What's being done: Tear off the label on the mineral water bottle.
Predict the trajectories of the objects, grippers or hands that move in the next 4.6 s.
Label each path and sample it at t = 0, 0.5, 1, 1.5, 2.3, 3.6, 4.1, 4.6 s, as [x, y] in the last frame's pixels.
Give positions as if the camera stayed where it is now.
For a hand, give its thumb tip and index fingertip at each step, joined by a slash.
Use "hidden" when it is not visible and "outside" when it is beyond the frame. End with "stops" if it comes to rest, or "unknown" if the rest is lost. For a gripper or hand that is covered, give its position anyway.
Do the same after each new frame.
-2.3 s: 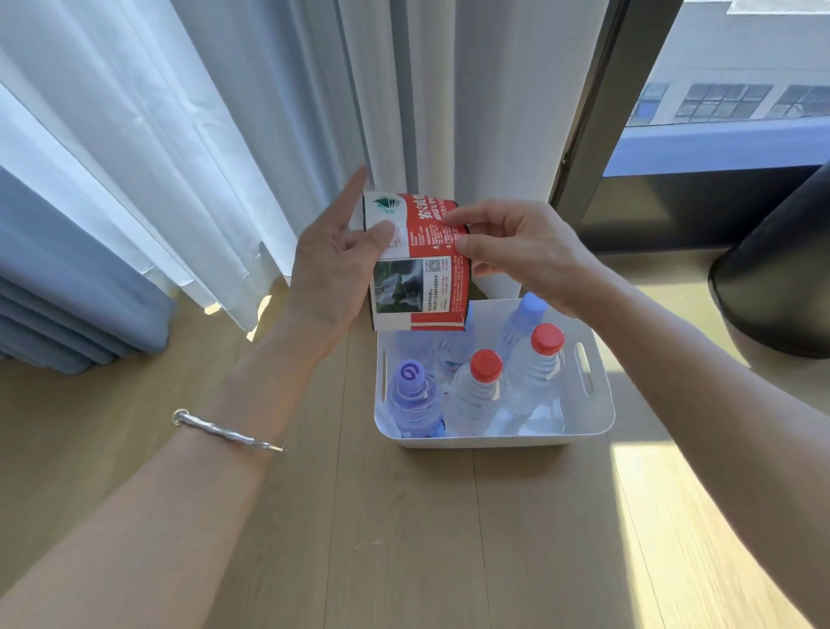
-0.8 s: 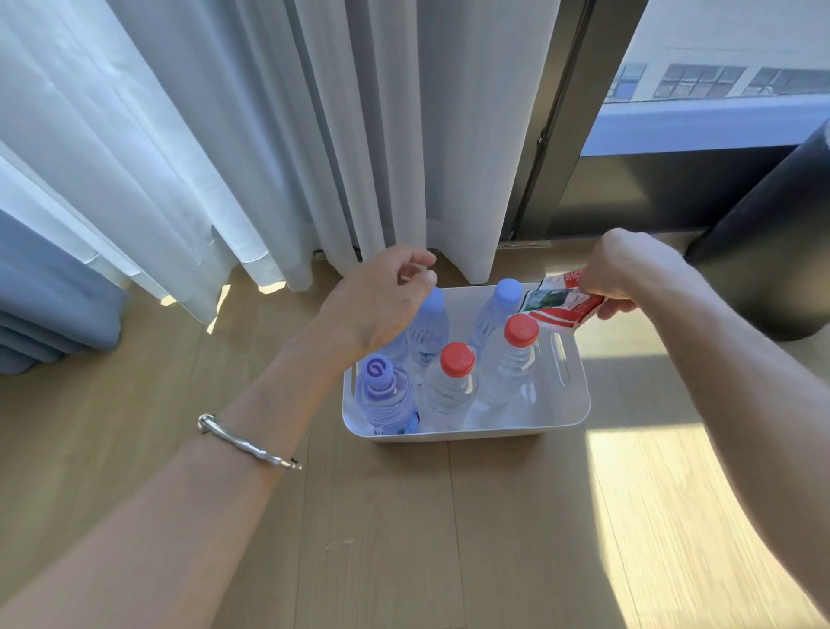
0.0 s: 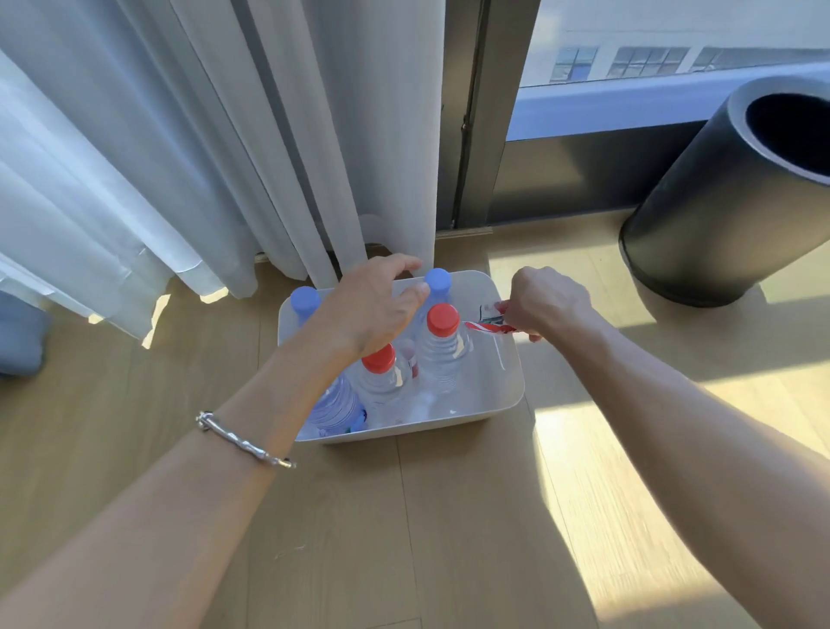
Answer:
red and white bottle label: [493, 320] [494, 328] [505, 369] [480, 361] stops
clear bottle with blue cap: [432, 297] [432, 297] [432, 297] [433, 295] [319, 175] [198, 185] [234, 198] [222, 197]
clear and blue bottle label: hidden hidden hidden hidden [292, 235] [244, 235] [277, 230] [276, 223]
left hand: [424, 277]/[422, 253] [420, 286]/[419, 265] [431, 285]/[427, 259] [407, 284]/[405, 259] [354, 236]/[325, 177] [221, 149]/[203, 180] [241, 154]/[239, 187] [216, 161]/[224, 183]
right hand: [500, 306]/[517, 307] [494, 307]/[512, 297] [491, 336]/[498, 324] [412, 292]/[427, 278] [266, 23]/[284, 53] [236, 205]/[254, 208] [319, 183]/[318, 206] [299, 170]/[291, 208]

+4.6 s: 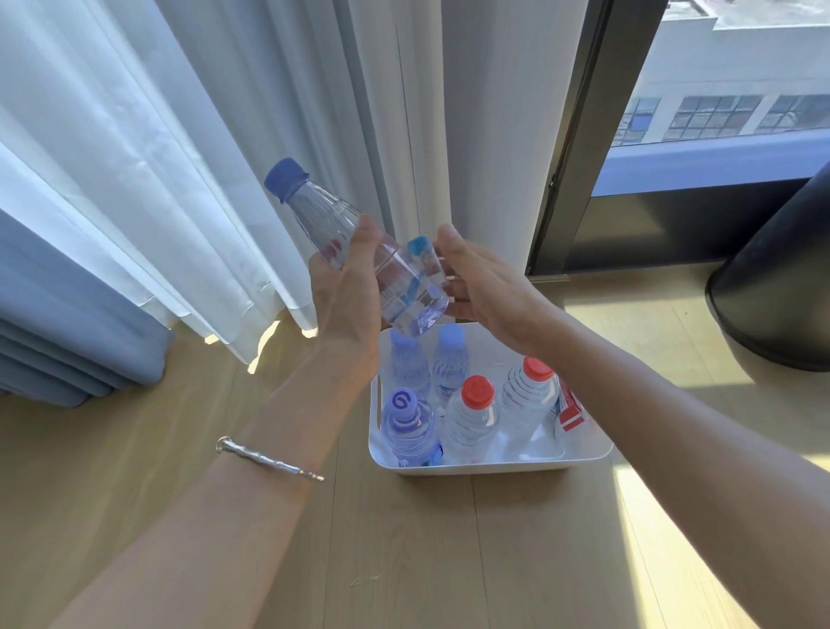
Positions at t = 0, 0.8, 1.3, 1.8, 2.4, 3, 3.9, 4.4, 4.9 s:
clear bottle with blue cap: [361, 246] [387, 258] [374, 265] [386, 279] [476, 323] [536, 331] [548, 278] [526, 324] [533, 344]
clear and blue bottle label: [419, 272] [446, 257] [441, 252] [443, 270] [532, 283] [509, 332] [511, 348] stops
left hand: [367, 219]/[361, 235] [373, 228]/[403, 244] [387, 225]/[373, 237] [403, 256]/[372, 252] [468, 304]/[442, 289] [498, 313]/[478, 298] [537, 270]/[471, 220] [443, 343]/[443, 316] [445, 351]/[445, 322]
right hand: [433, 227]/[413, 257] [460, 238]/[445, 255] [432, 258]/[421, 262] [453, 250]/[447, 267] [527, 279]/[526, 287] [507, 348]/[508, 325] [492, 199]/[500, 193] [499, 303]/[514, 283] [519, 338]/[529, 320]

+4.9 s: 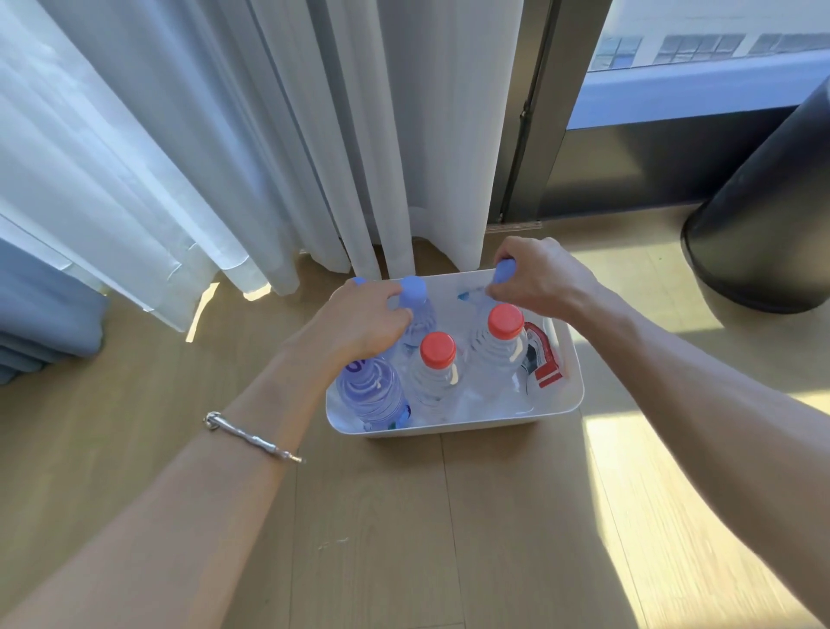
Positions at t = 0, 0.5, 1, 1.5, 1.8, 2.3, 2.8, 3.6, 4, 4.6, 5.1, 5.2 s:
clear bottle with blue cap: [418, 314] [418, 314] [418, 314] [422, 310] [388, 224] [391, 238] [298, 201] [283, 191] [286, 192] [292, 210] stops
clear and blue bottle label: hidden hidden hidden hidden hidden hidden [319, 237] [335, 225] [342, 229] [359, 218] [363, 216] [374, 205]
left hand: [403, 305]/[404, 274] [403, 305]/[404, 278] [377, 294]/[392, 273] [376, 306]/[367, 262] [439, 271]/[387, 211] [437, 266]/[390, 232] [296, 170]/[315, 179] [324, 153]/[287, 186] [325, 155]/[290, 189] [281, 164]/[293, 187] [334, 186]/[283, 193] [338, 193]/[290, 192]
right hand: [486, 289]/[498, 269] [492, 291]/[507, 269] [442, 248]/[450, 257] [418, 285]/[413, 273] [347, 177]/[364, 172] [345, 140]/[414, 169] [323, 253]/[331, 222] [333, 212]/[363, 209] [360, 194]/[375, 223] [391, 177]/[381, 211] [362, 220]/[336, 224] [377, 209]/[352, 225]

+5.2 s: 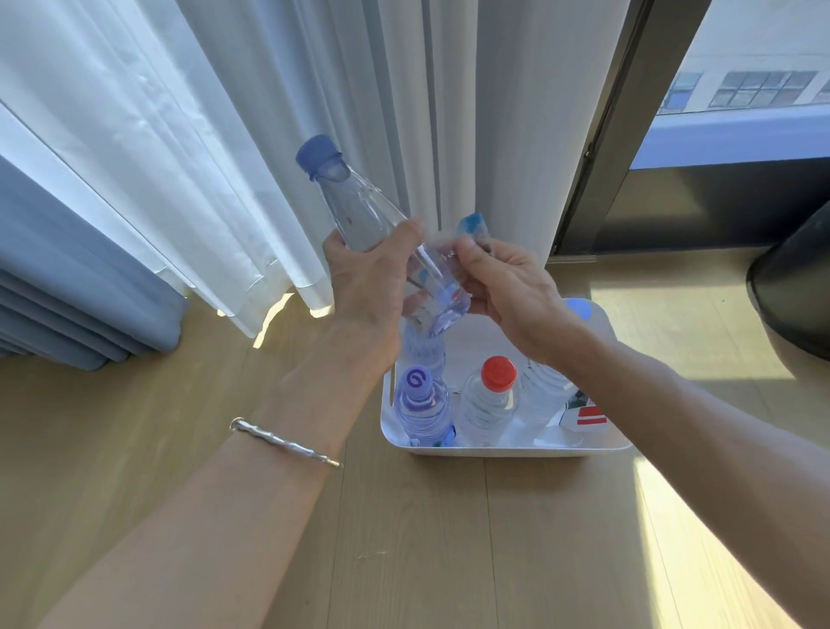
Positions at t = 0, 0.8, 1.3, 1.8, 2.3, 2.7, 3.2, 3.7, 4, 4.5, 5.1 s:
clear bottle with blue cap: [385, 237] [399, 258] [412, 297] [437, 297] [457, 273] [487, 269] [495, 335] [491, 340] [487, 346] stops
clear bottle with blue cap: [423, 349] [423, 349] [423, 349] [423, 349] [423, 349] [423, 349] [423, 349] [427, 344] [419, 280] [372, 253] [271, 306]
clear and blue bottle label: [460, 237] [517, 263] [487, 273] [486, 317] [486, 313] [486, 313] [486, 313] [486, 313] hidden hidden hidden
left hand: [421, 224]/[375, 220] [428, 258]/[421, 234] [448, 314]/[443, 264] [472, 310]/[465, 259] [495, 289]/[473, 250] [496, 278]/[450, 221] [419, 325]/[420, 284] [426, 335]/[417, 327] [407, 229]/[398, 221] [428, 224]/[389, 231] [403, 252]/[401, 264]
right hand: [454, 239]/[430, 252] [528, 245]/[517, 265] [484, 267]/[482, 269] [489, 340]/[485, 306] [490, 180]/[474, 222] [460, 223]/[481, 215] [484, 333]/[499, 306] [472, 327]/[485, 301] [425, 311]/[432, 258] [403, 301]/[435, 273] [386, 295]/[395, 260]

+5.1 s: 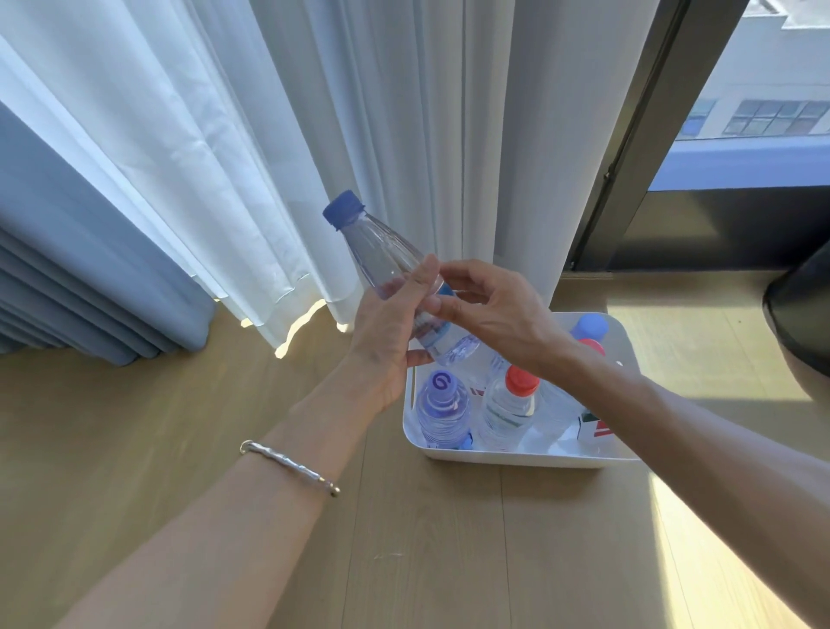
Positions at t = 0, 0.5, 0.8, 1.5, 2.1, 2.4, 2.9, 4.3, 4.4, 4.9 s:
clear bottle with blue cap: [399, 276] [399, 227] [422, 235] [402, 247] [402, 284] [418, 272] [410, 270] [412, 292] [419, 291] [462, 271]
clear and blue bottle label: [434, 320] [447, 271] [475, 264] [452, 267] [472, 267] [479, 274] [468, 280] [458, 314] stops
left hand: [438, 259]/[432, 271] [425, 219]/[424, 235] [432, 230]/[433, 242] [416, 236]/[399, 243] [424, 257]/[391, 258] [434, 265]/[413, 252] [437, 273]/[405, 249] [448, 310]/[418, 275] [455, 309]/[424, 274] [480, 288]/[431, 236]
right hand: [422, 298]/[428, 267] [439, 250]/[441, 258] [477, 233]/[471, 250] [454, 259]/[445, 283] [475, 249]/[458, 277] [494, 257]/[484, 269] [464, 272]/[459, 270] [463, 302]/[470, 307] [459, 264]/[474, 287] [439, 235]/[455, 208]

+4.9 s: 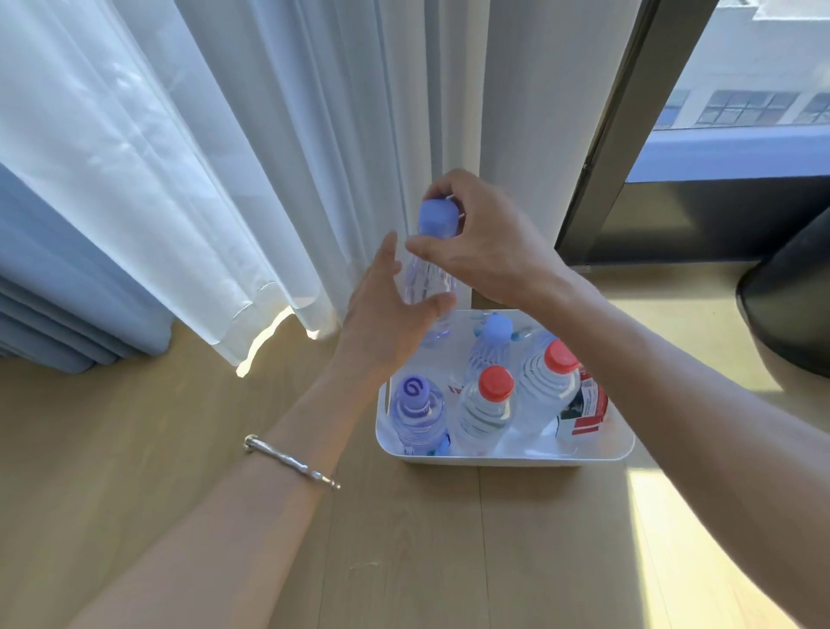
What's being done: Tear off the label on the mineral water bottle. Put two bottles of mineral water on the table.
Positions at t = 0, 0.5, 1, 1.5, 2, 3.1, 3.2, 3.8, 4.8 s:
clear bottle with blue cap: [431, 272] [433, 348] [440, 356] [448, 350] stops
ribbed clear bottle with red cap: [484, 411] [484, 411] [484, 411] [484, 411] [484, 411] [488, 407] [490, 403] [492, 301] [434, 303]
ribbed clear bottle with red cap: [545, 386] [545, 386] [545, 386] [545, 386] [545, 386] [561, 394] [562, 398] [632, 294] [652, 341]
red and white bottle label: [455, 388] [455, 388] [455, 388] [455, 388] [455, 388] hidden hidden [500, 358] [472, 368]
left hand: [453, 289]/[401, 232] [411, 334]/[400, 306] [402, 349]/[391, 321] [377, 304]/[393, 304] [436, 295]/[454, 291] [517, 430]/[484, 385] [516, 427]/[485, 383] [490, 263]/[495, 272] [409, 228]/[463, 261]
right hand: [406, 232]/[423, 204] [411, 330]/[428, 298] [416, 333]/[434, 313] [480, 241]/[483, 263] [520, 244]/[518, 268] [528, 425]/[530, 361] [525, 425]/[530, 366] [558, 291]/[538, 284] [579, 277]/[500, 299]

